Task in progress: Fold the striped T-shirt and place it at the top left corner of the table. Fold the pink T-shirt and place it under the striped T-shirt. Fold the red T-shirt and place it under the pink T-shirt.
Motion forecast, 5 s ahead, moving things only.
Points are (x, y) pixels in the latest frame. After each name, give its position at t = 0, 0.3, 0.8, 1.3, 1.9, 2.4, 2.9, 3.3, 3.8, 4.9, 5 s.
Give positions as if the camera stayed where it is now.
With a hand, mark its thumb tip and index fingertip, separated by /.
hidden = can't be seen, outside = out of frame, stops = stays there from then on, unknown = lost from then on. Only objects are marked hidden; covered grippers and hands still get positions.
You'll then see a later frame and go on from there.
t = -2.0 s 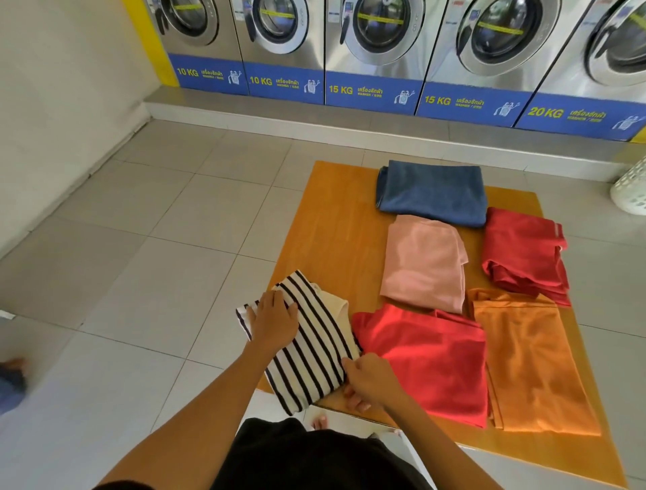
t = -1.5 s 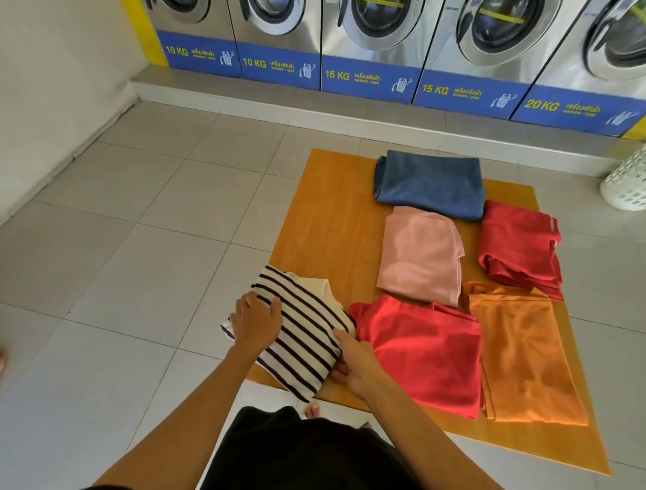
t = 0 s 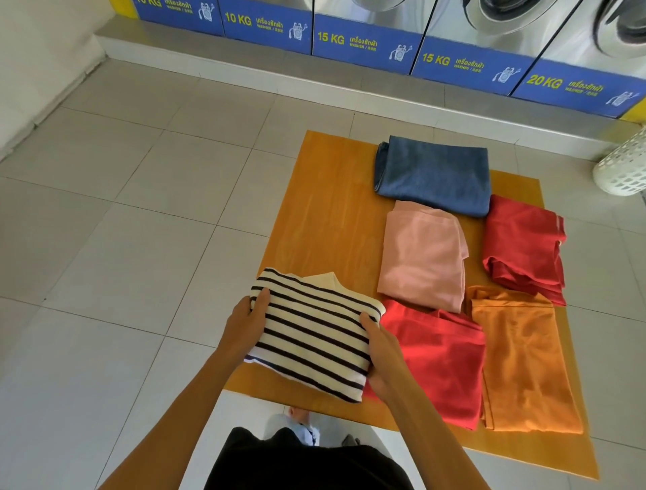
black and white striped T-shirt: (314, 334) (329, 280) (336, 177) (337, 163) stops
pink T-shirt: (424, 256) (424, 256) (424, 256) (424, 256) (424, 256) (425, 260) (370, 272) (333, 216) stops
red T-shirt: (434, 362) (434, 362) (434, 362) (434, 362) (434, 362) (434, 362) (434, 362) (434, 362) (434, 362) (363, 346) (338, 329)
left hand: (266, 290)/(258, 294) (280, 243)/(273, 248) (299, 151)/(290, 160) (308, 154)/(294, 150) (366, 209)/(364, 199) (435, 230)/(424, 206) (360, 238)/(347, 239) (310, 195)/(298, 203) (316, 231)/(301, 214) (332, 296)/(328, 292) (305, 281)/(298, 276)
right hand: (359, 316)/(352, 320) (374, 263)/(366, 266) (379, 154)/(373, 161) (379, 160)/(379, 162) (440, 232)/(435, 227) (450, 289)/(465, 298) (397, 265)/(407, 267) (368, 195)/(369, 187) (393, 239)/(401, 231) (405, 321)/(404, 338) (385, 302)/(381, 316)

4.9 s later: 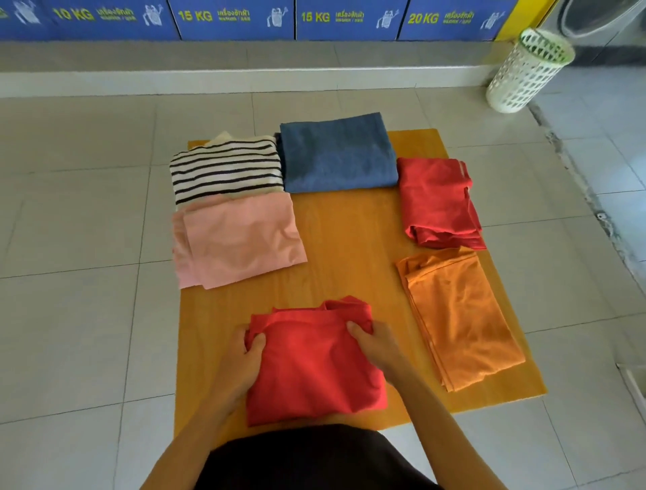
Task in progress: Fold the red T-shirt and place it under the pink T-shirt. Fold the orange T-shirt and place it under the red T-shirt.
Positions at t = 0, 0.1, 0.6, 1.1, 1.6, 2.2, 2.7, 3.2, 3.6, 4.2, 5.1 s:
red T-shirt: (315, 362) (284, 355) (249, 331) (246, 332) (240, 320) stops
orange T-shirt: (460, 317) (460, 317) (460, 317) (460, 317) (460, 317) (460, 317) (458, 324) (384, 345) (260, 402) (254, 406) (274, 421)
left hand: (264, 329)/(261, 322) (229, 325)/(222, 318) (185, 310)/(180, 305) (187, 327)/(167, 313) (269, 331)/(272, 322) (421, 288)/(411, 271) (435, 296)/(408, 273) (362, 337)/(353, 336) (212, 421)/(201, 407) (197, 413)/(174, 406) (339, 291)/(346, 285)
right hand: (347, 322)/(352, 338) (321, 313)/(323, 325) (285, 292)/(293, 302) (307, 313)/(306, 314) (352, 330)/(346, 328) (525, 348)/(519, 345) (504, 334)/(506, 351) (422, 311)/(413, 319) (300, 375)/(298, 363) (283, 385)/(291, 381) (375, 317)/(369, 319)

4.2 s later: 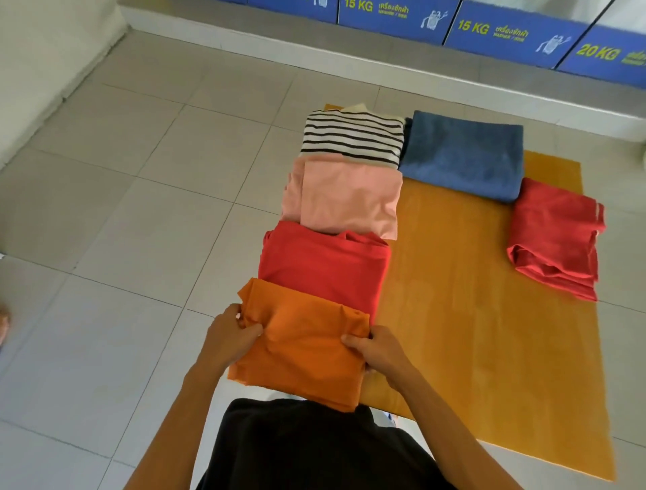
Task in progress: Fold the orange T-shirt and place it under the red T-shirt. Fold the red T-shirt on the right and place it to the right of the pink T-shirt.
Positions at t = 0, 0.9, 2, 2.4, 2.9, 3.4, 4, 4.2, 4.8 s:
orange T-shirt: (303, 343) (306, 365) stops
red T-shirt with pale neck tape: (555, 237) (555, 237) (564, 227) (559, 233) (517, 301) (475, 245) (445, 225) (449, 225) (448, 221)
left hand: (267, 319)/(247, 309) (426, 270)/(434, 268) (521, 254)/(524, 251) (500, 241)/(504, 239) (506, 247)/(486, 245) (447, 203)/(427, 216) (399, 197)/(397, 194) (403, 204)/(405, 206) (339, 203)/(343, 201)
right hand: (341, 333)/(349, 332) (452, 310)/(443, 310) (571, 239)/(553, 257) (557, 258)/(563, 261) (561, 315)/(552, 313) (539, 226)/(520, 233) (500, 215)/(492, 228) (501, 225)/(498, 229) (439, 230)/(438, 219)

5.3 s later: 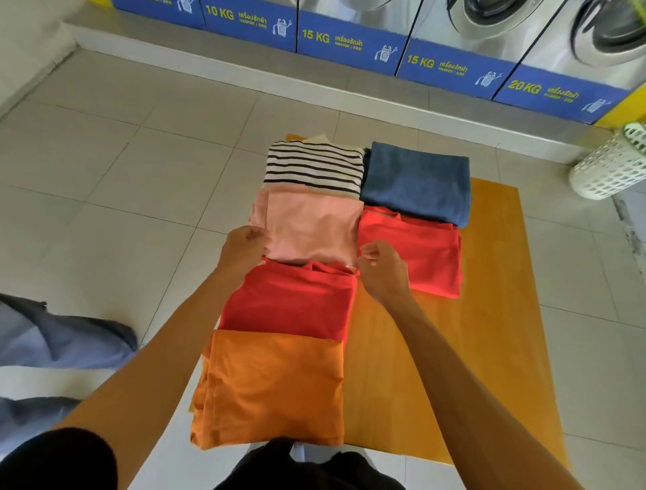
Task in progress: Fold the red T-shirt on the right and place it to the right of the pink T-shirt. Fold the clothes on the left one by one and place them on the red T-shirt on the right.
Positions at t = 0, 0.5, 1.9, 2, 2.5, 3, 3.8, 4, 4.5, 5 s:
pink T-shirt: (308, 226) (310, 222) (326, 118) (328, 126) (341, 109) (360, 101) stops
red T-shirt with pale neck tape: (416, 251) (416, 251) (416, 251) (416, 251) (416, 251) (417, 243) (345, 122) (327, 122) (326, 140) (321, 137)
left hand: (264, 239)/(270, 235) (285, 209)/(257, 217) (287, 115)/(268, 115) (289, 136)/(272, 130) (285, 150)/(275, 134) (402, 229)/(374, 232) (315, 116)/(306, 122) (298, 111)/(285, 114) (274, 141)/(267, 151) (255, 253)/(235, 263)
right hand: (363, 259)/(363, 251) (337, 233)/(346, 235) (359, 140)/(357, 151) (359, 156)/(360, 158) (377, 172)/(375, 171) (448, 248)/(474, 269) (380, 123)/(374, 136) (365, 122)/(362, 135) (364, 161)/(360, 171) (351, 266)/(354, 283)

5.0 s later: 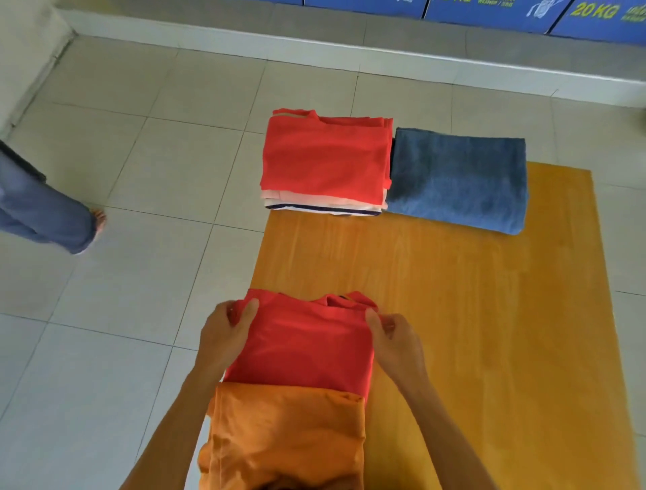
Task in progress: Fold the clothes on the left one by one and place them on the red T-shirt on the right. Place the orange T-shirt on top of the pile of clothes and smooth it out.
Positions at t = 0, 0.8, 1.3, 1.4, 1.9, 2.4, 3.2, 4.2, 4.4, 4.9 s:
red T-shirt: (303, 341) (303, 337) (313, 331) (313, 338) (317, 341) (326, 171) (327, 145) stops
orange T-shirt: (286, 436) (286, 436) (286, 436) (286, 436) (286, 436) (286, 436) (286, 436) (292, 424) (291, 421) (298, 387)
left hand: (256, 300)/(238, 304) (267, 296)/(265, 297) (272, 281)/(305, 290) (266, 288)/(315, 293) (260, 282)/(272, 289) (274, 126)/(268, 134) (264, 148)/(268, 159) (264, 409)/(218, 381) (259, 403)/(230, 382) (252, 389)/(242, 348)
right hand: (372, 309)/(377, 324) (358, 302)/(357, 304) (327, 274)/(310, 275) (329, 278)/(308, 280) (392, 291)/(380, 287) (389, 144)/(385, 145) (395, 168)/(385, 170) (328, 418)/(341, 421) (331, 408)/(337, 399) (350, 364)/(346, 353)

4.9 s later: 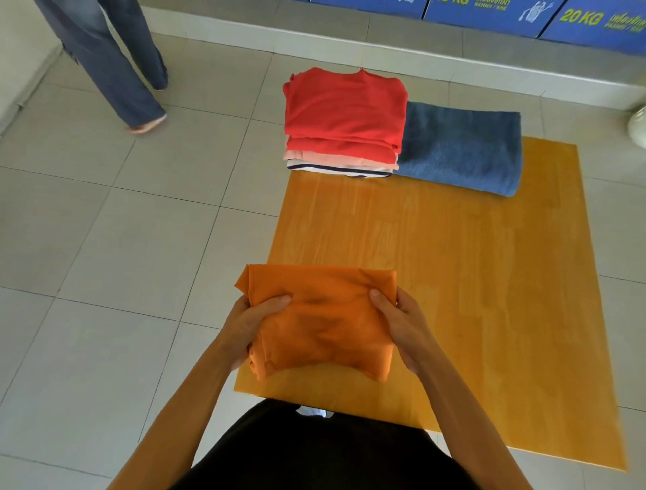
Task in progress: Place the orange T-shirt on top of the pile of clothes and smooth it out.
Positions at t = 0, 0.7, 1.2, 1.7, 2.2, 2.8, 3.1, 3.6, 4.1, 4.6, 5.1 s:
orange T-shirt: (321, 319) (340, 203) (349, 130) (340, 112) (342, 106) (334, 109) (338, 119) (338, 118) (334, 120) (338, 117) (341, 120)
left hand: (291, 299)/(272, 283) (310, 162)/(299, 156) (316, 78)/(307, 79) (302, 67)/(291, 70) (299, 63)/(297, 75) (316, 37)/(305, 70) (287, 54)/(287, 60) (305, 55)/(299, 64) (308, 61)/(296, 68) (304, 49)/(296, 57) (292, 55)/(291, 56)
right hand: (372, 288)/(367, 283) (401, 156)/(393, 156) (416, 63)/(405, 63) (391, 70)/(392, 75) (395, 77)/(396, 82) (350, 75)/(356, 54) (314, 109)/(315, 89) (314, 105)/(310, 94) (330, 97)/(344, 84) (338, 81)/(345, 64) (392, 90)/(416, 94)

